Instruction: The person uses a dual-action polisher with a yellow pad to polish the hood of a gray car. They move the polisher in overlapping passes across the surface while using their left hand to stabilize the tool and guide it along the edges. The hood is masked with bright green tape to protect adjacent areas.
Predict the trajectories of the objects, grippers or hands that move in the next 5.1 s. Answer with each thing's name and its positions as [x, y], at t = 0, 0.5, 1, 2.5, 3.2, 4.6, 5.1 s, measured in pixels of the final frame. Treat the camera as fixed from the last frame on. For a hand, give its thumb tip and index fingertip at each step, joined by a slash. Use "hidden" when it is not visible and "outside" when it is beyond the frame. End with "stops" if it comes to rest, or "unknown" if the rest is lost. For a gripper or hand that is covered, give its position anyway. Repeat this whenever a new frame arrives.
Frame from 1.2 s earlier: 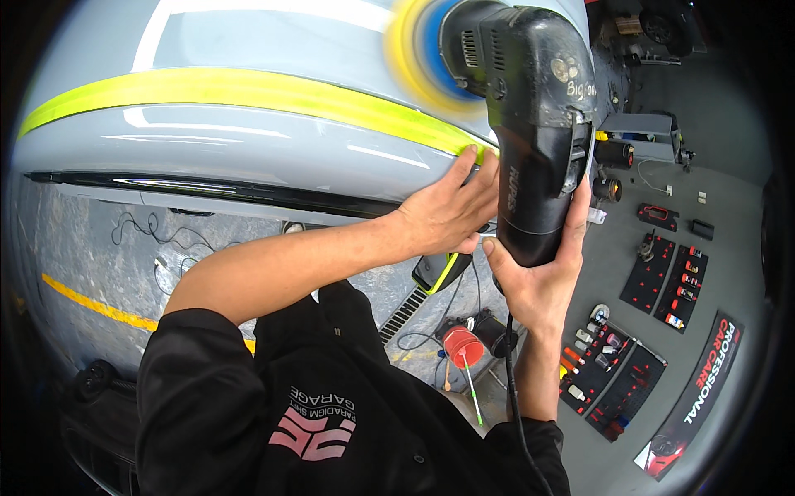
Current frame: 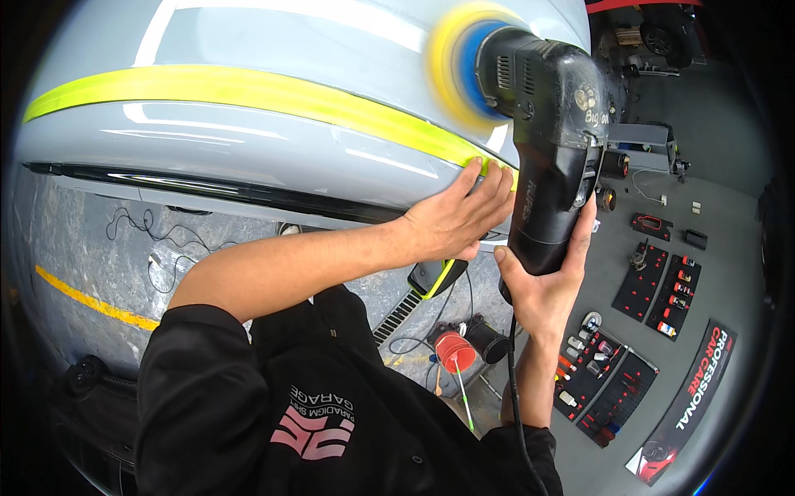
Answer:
black dual-action polisher with yellow pad: [550, 130] [535, 111] [524, 98] hidden [514, 96] [490, 64] [466, 47]
left hand: [472, 241]/[508, 192] [484, 242]/[520, 198] [495, 243]/[539, 202] [513, 236]/[544, 211] [504, 241]/[544, 207] [519, 232]/[548, 201] [517, 227]/[549, 201]
right hand: [501, 253]/[587, 191] [492, 248]/[580, 177] [492, 244]/[579, 166] unknown

